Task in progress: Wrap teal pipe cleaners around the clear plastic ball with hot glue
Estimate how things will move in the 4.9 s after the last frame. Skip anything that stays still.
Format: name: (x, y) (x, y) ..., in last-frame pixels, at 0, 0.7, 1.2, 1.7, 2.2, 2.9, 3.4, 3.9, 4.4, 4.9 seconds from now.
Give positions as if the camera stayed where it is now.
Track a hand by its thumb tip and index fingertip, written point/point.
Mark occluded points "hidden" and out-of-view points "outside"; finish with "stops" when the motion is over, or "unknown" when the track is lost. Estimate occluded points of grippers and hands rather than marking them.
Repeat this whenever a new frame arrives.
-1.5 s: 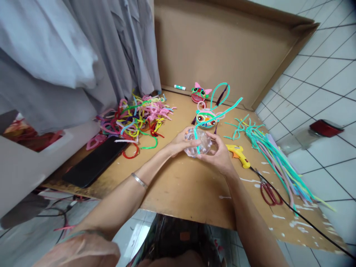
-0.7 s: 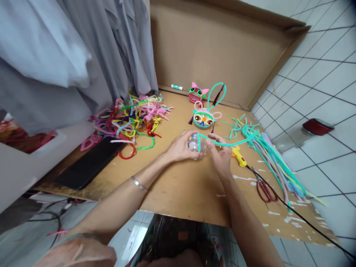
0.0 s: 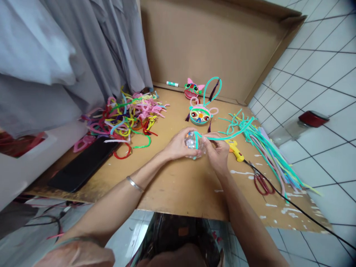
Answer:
teal pipe cleaner: (211, 139) (207, 131) (204, 125) (205, 128) (206, 130) stops
yellow hot glue gun: (234, 149) (230, 145) (227, 140) (218, 126) (221, 126) (222, 127) (223, 126) (224, 126) (224, 126) (222, 130)
left hand: (199, 152)/(196, 133) (199, 146)/(192, 130) (198, 144)/(192, 129) (198, 147)/(193, 130) stops
right hand: (203, 137)/(200, 139) (224, 146)/(234, 147) (225, 145)/(231, 146) (216, 133)/(223, 129) (219, 135)/(226, 131) (222, 135)/(227, 133) (224, 136)/(228, 133) (225, 137)/(228, 133) (225, 136)/(228, 133) (221, 137)/(227, 136)

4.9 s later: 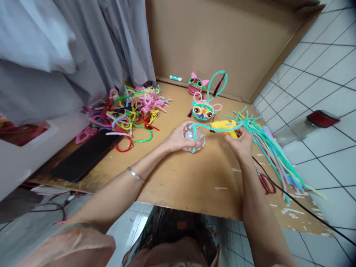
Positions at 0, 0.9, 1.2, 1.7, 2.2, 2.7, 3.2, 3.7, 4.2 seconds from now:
clear plastic ball: (194, 138) (197, 141) (199, 144) (198, 143) (197, 143) stops
teal pipe cleaner: (209, 128) (213, 130) (216, 133) (213, 138) (211, 142) (210, 143) stops
yellow hot glue gun: (226, 127) (238, 144) stops
left hand: (199, 145)/(195, 127) (203, 148)/(198, 129) (204, 152)/(200, 131) (204, 148)/(200, 132) (203, 149)/(200, 131) (201, 148)/(200, 131) stops
right hand: (224, 134)/(230, 133) (216, 135)/(219, 124) (216, 132)/(211, 133) (209, 137)/(204, 140) (205, 141)/(201, 143) (203, 142)/(200, 145) stops

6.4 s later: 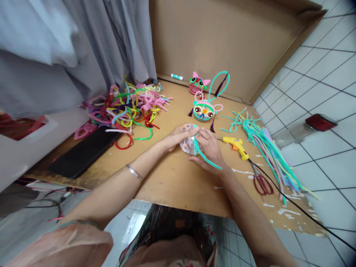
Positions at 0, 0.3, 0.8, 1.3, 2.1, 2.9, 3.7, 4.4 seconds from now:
teal pipe cleaner: (200, 153) (200, 154) (202, 155) (205, 151) (206, 150) (211, 142) stops
left hand: (201, 129)/(198, 130) (202, 132)/(198, 127) (201, 141)/(200, 124) (201, 150)/(202, 124) (203, 155)/(204, 125) (200, 149)/(201, 127) (201, 148)/(202, 125) (201, 148)/(201, 128)
right hand: (188, 158)/(193, 135) (191, 152)/(195, 138) (194, 152)/(195, 144) (193, 153)/(200, 140) (190, 152)/(200, 136) (207, 142)/(201, 136) stops

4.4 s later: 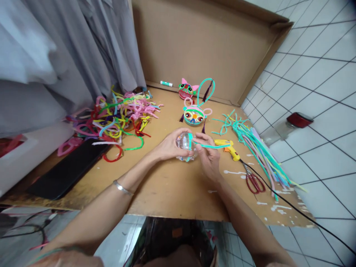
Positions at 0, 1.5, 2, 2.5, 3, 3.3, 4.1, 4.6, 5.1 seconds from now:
clear plastic ball: (187, 146) (191, 152) (188, 149) (185, 143) (184, 142) (182, 140) (184, 141) stops
teal pipe cleaner: (202, 145) (205, 144) (202, 141) (189, 128) (188, 127) (187, 125) (190, 129) stops
yellow hot glue gun: (228, 147) (228, 147) (228, 147) (226, 145) (227, 136) (213, 124) (214, 129) stops
left hand: (192, 153)/(191, 134) (195, 160)/(196, 139) (194, 155)/(192, 137) (190, 143)/(185, 131) (189, 142)/(184, 131) (189, 141)/(183, 128) (190, 145)/(185, 130) stops
right hand: (198, 146)/(190, 141) (201, 144)/(195, 142) (199, 145)/(195, 140) (221, 147)/(232, 148) (224, 141)/(231, 141) (212, 131)/(219, 130) (212, 137)/(219, 133) stops

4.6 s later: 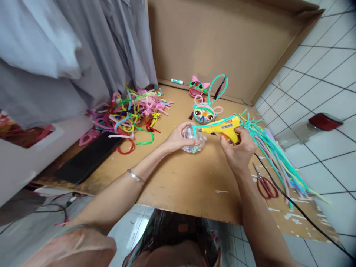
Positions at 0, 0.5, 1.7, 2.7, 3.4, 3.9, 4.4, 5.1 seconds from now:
clear plastic ball: (193, 139) (193, 139) (194, 140) (195, 141) (196, 143) stops
teal pipe cleaner: (200, 127) (200, 128) (201, 130) (202, 128) (205, 131) (208, 139) (206, 143) (205, 145)
yellow hot glue gun: (225, 128) (226, 128) (227, 128) (236, 134) (238, 144) stops
left hand: (199, 143)/(195, 128) (198, 144)/(195, 128) (199, 146)/(196, 129) (200, 145)/(197, 130) (202, 148)/(199, 131) (202, 149)/(200, 132) stops
right hand: (223, 136)/(230, 132) (224, 137)/(231, 132) (226, 137)/(233, 133) (233, 138)/(240, 136) (219, 137)/(221, 130) (209, 141)/(206, 141) (208, 145)/(204, 145) (204, 148)/(202, 148)

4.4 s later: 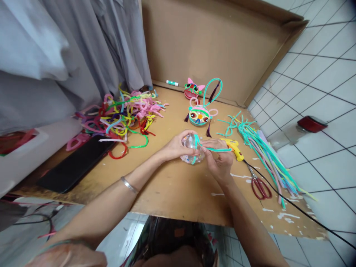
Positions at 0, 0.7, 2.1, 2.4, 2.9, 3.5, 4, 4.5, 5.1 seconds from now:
left hand: (198, 153)/(196, 136) (198, 153)/(197, 137) (198, 148)/(195, 136) (198, 147)/(195, 135) (198, 147)/(197, 134) (199, 151)/(199, 136) (197, 162)/(199, 136) (198, 161)/(201, 137) (197, 160)/(200, 138)

